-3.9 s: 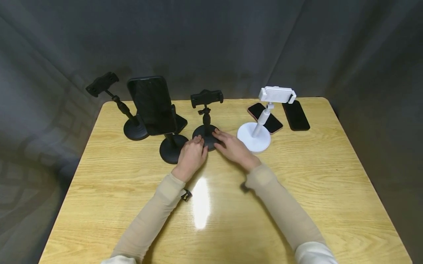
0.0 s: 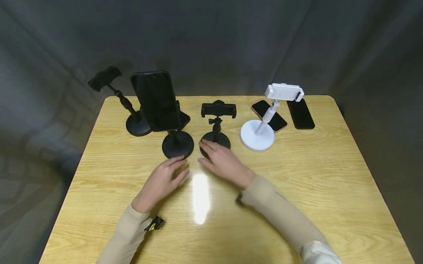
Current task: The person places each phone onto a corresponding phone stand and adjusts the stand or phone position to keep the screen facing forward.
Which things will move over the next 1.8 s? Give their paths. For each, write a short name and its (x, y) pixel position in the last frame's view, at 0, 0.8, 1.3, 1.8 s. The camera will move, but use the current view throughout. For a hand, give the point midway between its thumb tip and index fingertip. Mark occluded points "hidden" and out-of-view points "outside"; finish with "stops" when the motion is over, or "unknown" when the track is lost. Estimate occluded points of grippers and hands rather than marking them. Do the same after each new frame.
left hand: (189, 167) (182, 171) stops
right hand: (200, 151) (183, 122) (181, 119) (180, 117)

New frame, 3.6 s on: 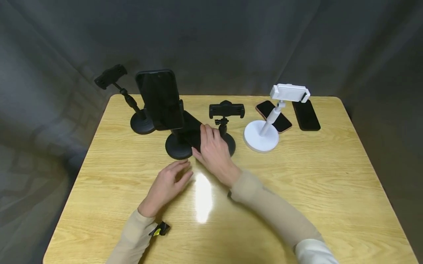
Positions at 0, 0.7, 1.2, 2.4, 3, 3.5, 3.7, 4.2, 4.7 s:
black smartphone in dark case: (190, 130) (202, 146) (207, 153) (217, 161) (217, 161) (219, 162) (220, 164) (227, 169) (229, 171)
left hand: (192, 170) (203, 164) (209, 165) (216, 160) (221, 161) (224, 163) (225, 165) (230, 174) (232, 177)
right hand: (199, 136) (213, 154) (221, 163) (234, 174) (233, 174) (240, 164) (236, 162) (230, 162) (231, 167)

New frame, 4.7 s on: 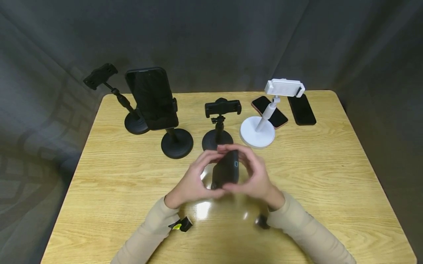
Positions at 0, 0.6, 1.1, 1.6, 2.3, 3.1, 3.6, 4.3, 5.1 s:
black smartphone in dark case: (225, 169) (234, 167) (234, 171) (235, 170) (219, 171) (206, 170) (208, 167) (215, 163) (219, 160)
left hand: (229, 175) (229, 182) (221, 182) (221, 183) (215, 180) (209, 170) (214, 164) (218, 159) (220, 157)
right hand: (227, 165) (244, 157) (251, 157) (253, 150) (251, 144) (238, 155) (214, 163) (212, 160) (214, 156)

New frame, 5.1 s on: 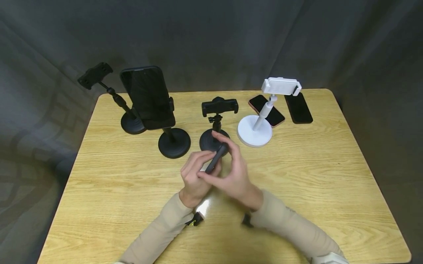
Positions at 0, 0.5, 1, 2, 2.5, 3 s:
black smartphone in dark case: (216, 159) (221, 158) (232, 151) (228, 156) (231, 147) (232, 119)
left hand: (218, 156) (223, 157) (217, 154) (207, 106) stops
right hand: (211, 155) (217, 153) (229, 145) (225, 152) (227, 142) (227, 116)

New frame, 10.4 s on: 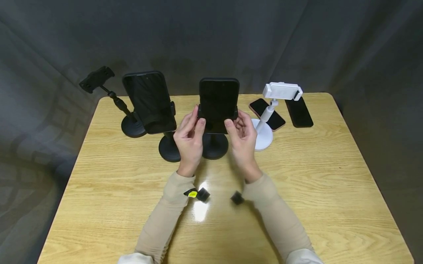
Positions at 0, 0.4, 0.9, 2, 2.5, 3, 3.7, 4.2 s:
left hand: (202, 112) (202, 112) (203, 115) (204, 137) (234, 148) (245, 145) (252, 149) (250, 151)
right hand: (231, 114) (232, 114) (230, 120) (254, 147) (265, 143) (265, 143) (265, 145) (262, 147)

